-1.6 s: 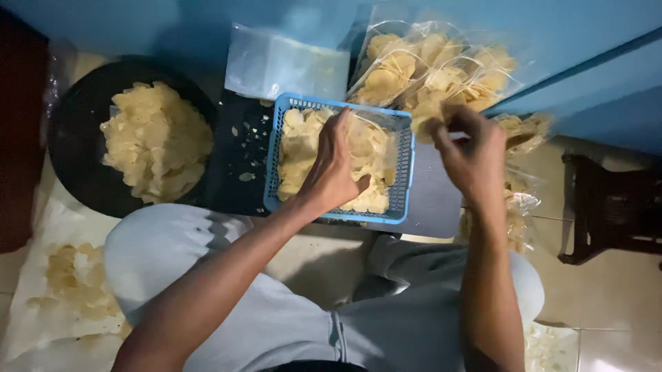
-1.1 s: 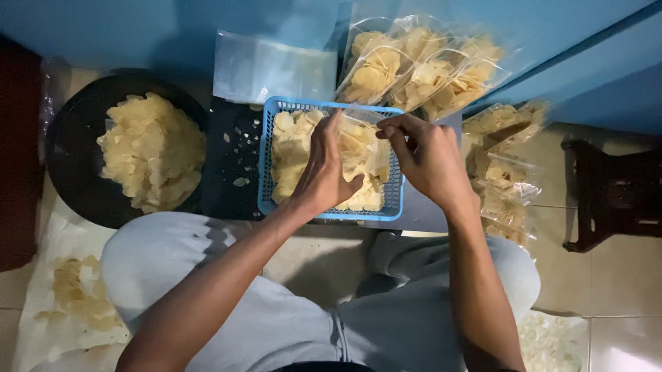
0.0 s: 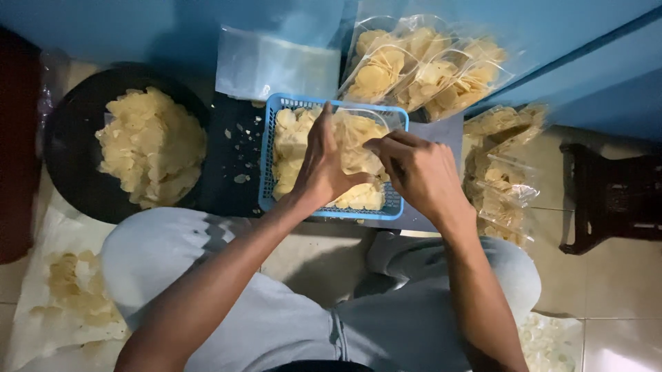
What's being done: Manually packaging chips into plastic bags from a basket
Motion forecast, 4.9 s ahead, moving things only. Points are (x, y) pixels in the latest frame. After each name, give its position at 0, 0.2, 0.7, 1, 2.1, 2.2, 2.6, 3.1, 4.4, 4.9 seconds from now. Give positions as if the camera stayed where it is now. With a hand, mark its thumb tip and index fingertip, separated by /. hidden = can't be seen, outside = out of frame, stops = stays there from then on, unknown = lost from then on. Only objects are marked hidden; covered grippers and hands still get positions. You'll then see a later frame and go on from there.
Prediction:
small bunch of chips: hidden hidden hidden hidden hidden hidden hidden hidden (387, 150) (392, 129)
left hand: (373, 179)/(328, 102) (375, 176)/(334, 102) (356, 176)/(330, 109) (354, 176)/(330, 112) (364, 176)/(340, 117) (365, 179)/(346, 118) (369, 175)/(340, 114) (369, 182)/(344, 119) (353, 164)/(319, 103) (363, 173)/(337, 113)
right hand: (376, 151)/(373, 158) (362, 167)/(364, 176) (379, 189)/(378, 186) (375, 201)/(378, 190) (375, 151)/(371, 141) (368, 152)/(367, 147) (372, 160)/(371, 163) (364, 172)/(357, 168) (386, 158)/(386, 153) (374, 136)/(377, 121)

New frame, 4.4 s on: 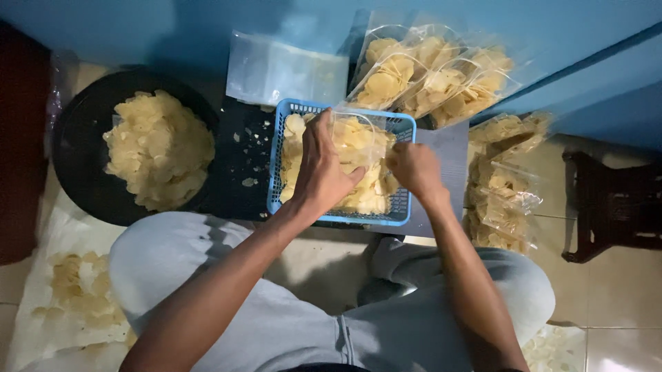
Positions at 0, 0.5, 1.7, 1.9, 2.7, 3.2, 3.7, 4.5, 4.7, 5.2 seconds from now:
small bunch of chips: (393, 155) (403, 135) (372, 151) hidden hidden hidden hidden hidden hidden hidden
left hand: (362, 168)/(330, 108) (371, 178)/(348, 118) (370, 178)/(346, 119) (370, 177)/(346, 119) (367, 174)/(341, 114) (359, 174)/(334, 111) (366, 168)/(345, 105) (370, 186)/(357, 131) (369, 190)/(354, 133) (365, 192)/(349, 132)
right hand: (392, 163)/(392, 158) (385, 142)/(389, 126) (369, 159)/(371, 160) (374, 159)/(373, 156) (360, 181)/(357, 159) (384, 180)/(386, 180) (384, 171)/(384, 174) (366, 163)/(368, 158) (360, 167)/(363, 163) (359, 169)/(355, 171)

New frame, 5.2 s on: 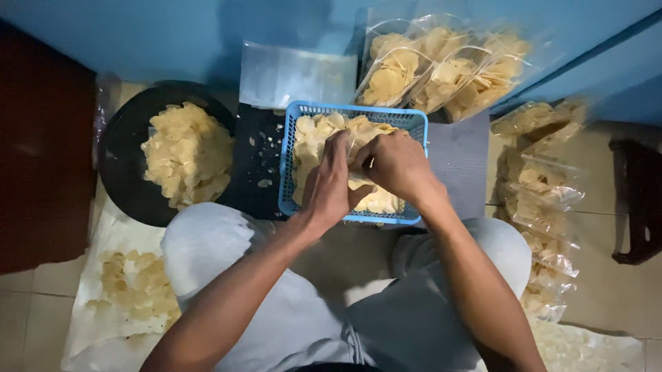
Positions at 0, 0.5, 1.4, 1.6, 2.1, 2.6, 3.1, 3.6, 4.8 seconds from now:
clear plastic bag of chips: (358, 150) (343, 140) (354, 143) (361, 143) (354, 147) (356, 148) (360, 148) (364, 149) (371, 147)
small bunch of chips: hidden hidden (396, 139) (402, 110) (373, 139) (364, 149) hidden hidden hidden
left hand: (370, 189)/(349, 130) (349, 159)/(308, 112) (357, 168)/(327, 116) (359, 169)/(332, 117) (361, 172)/(336, 120) (362, 173)/(336, 120) (366, 172)/(340, 119) (368, 176)/(346, 123) (361, 171)/(346, 132)
right hand: (364, 167)/(361, 169) (388, 121)/(400, 126) (400, 140)/(404, 128) (424, 118)/(419, 90) (368, 144)/(384, 123) (368, 158)/(376, 146) (378, 146)/(372, 142) (379, 149)/(377, 140) (399, 142)/(401, 133)

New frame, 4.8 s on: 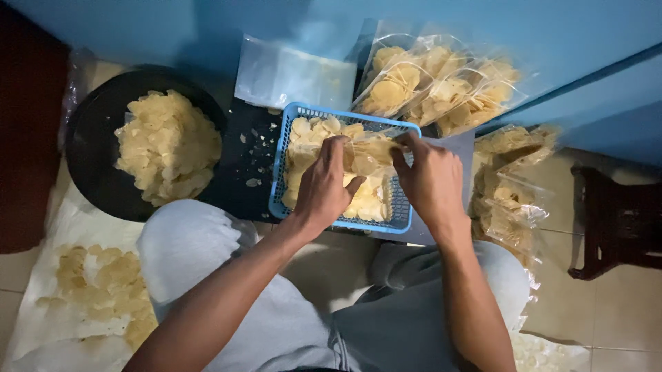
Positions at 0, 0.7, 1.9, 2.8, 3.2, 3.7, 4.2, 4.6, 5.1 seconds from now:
clear plastic bag of chips: (370, 157) (367, 157) (365, 161) (365, 159) (352, 161) (368, 150) (480, 147) (467, 166) (430, 161)
left hand: (358, 180)/(348, 140) (355, 179)/(346, 142) (357, 183)/(347, 138) (359, 184)/(349, 142) (358, 180)/(346, 142) (371, 180)/(348, 141) (360, 178)/(345, 141) (358, 207)/(355, 177) (323, 228)/(322, 224)
right hand: (398, 155)/(400, 146) (396, 167)/(383, 166) (374, 179)/(376, 173) (375, 176)/(375, 175) (371, 168)/(370, 166) (398, 164)/(399, 164) (527, 143)/(536, 144) (515, 161)/(519, 167) (460, 173)/(468, 178)

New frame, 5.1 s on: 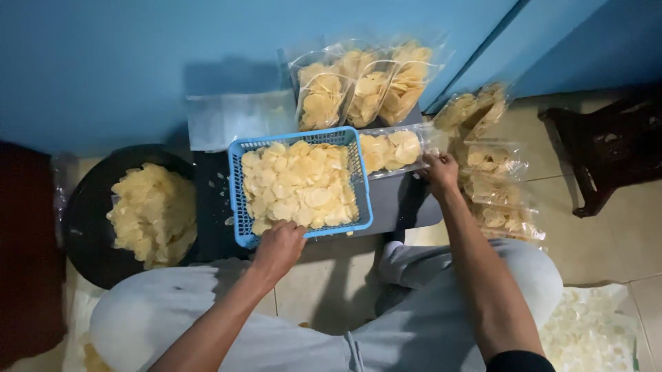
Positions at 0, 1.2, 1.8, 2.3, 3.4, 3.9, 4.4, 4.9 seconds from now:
blue plastic basket: (300, 186) (282, 184) (265, 177) (278, 184) stops
empty clear zip bag: hidden hidden hidden (246, 116) (167, 114) (213, 111) (199, 117) (189, 111)
left hand: (303, 241)/(301, 238) (289, 238)/(282, 238) (267, 221)/(258, 212) (170, 172)/(156, 165) (135, 114)/(132, 120) (178, 116)/(177, 110) (236, 122)/(225, 115) (233, 110)/(235, 105)
right hand: (422, 152)/(432, 154) (415, 149)/(429, 154) (378, 156)/(390, 152) (213, 140)/(216, 133) (200, 155)/(187, 133) (278, 96)/(275, 91) (228, 122)/(235, 114) (233, 118)/(233, 107)

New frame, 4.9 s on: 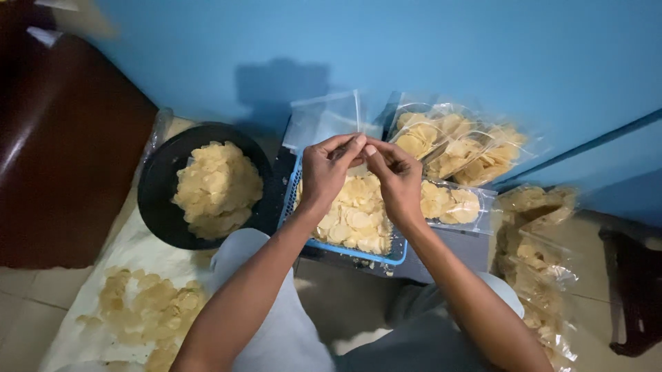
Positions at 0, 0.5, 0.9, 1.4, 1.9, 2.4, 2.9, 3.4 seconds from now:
left hand: (365, 138)/(365, 134) (376, 135)/(373, 131) (372, 137)/(370, 132) (374, 144)/(372, 138) (376, 145)/(374, 138) (381, 148)/(375, 146) (374, 146)/(371, 146) (377, 146)/(379, 141)
right hand: (363, 144)/(363, 135) (380, 145)/(377, 140) (376, 145)/(373, 141) (383, 149)/(377, 146) (385, 143)/(378, 146) (383, 148)/(377, 151) (384, 147)/(377, 150) (390, 145)/(386, 133)

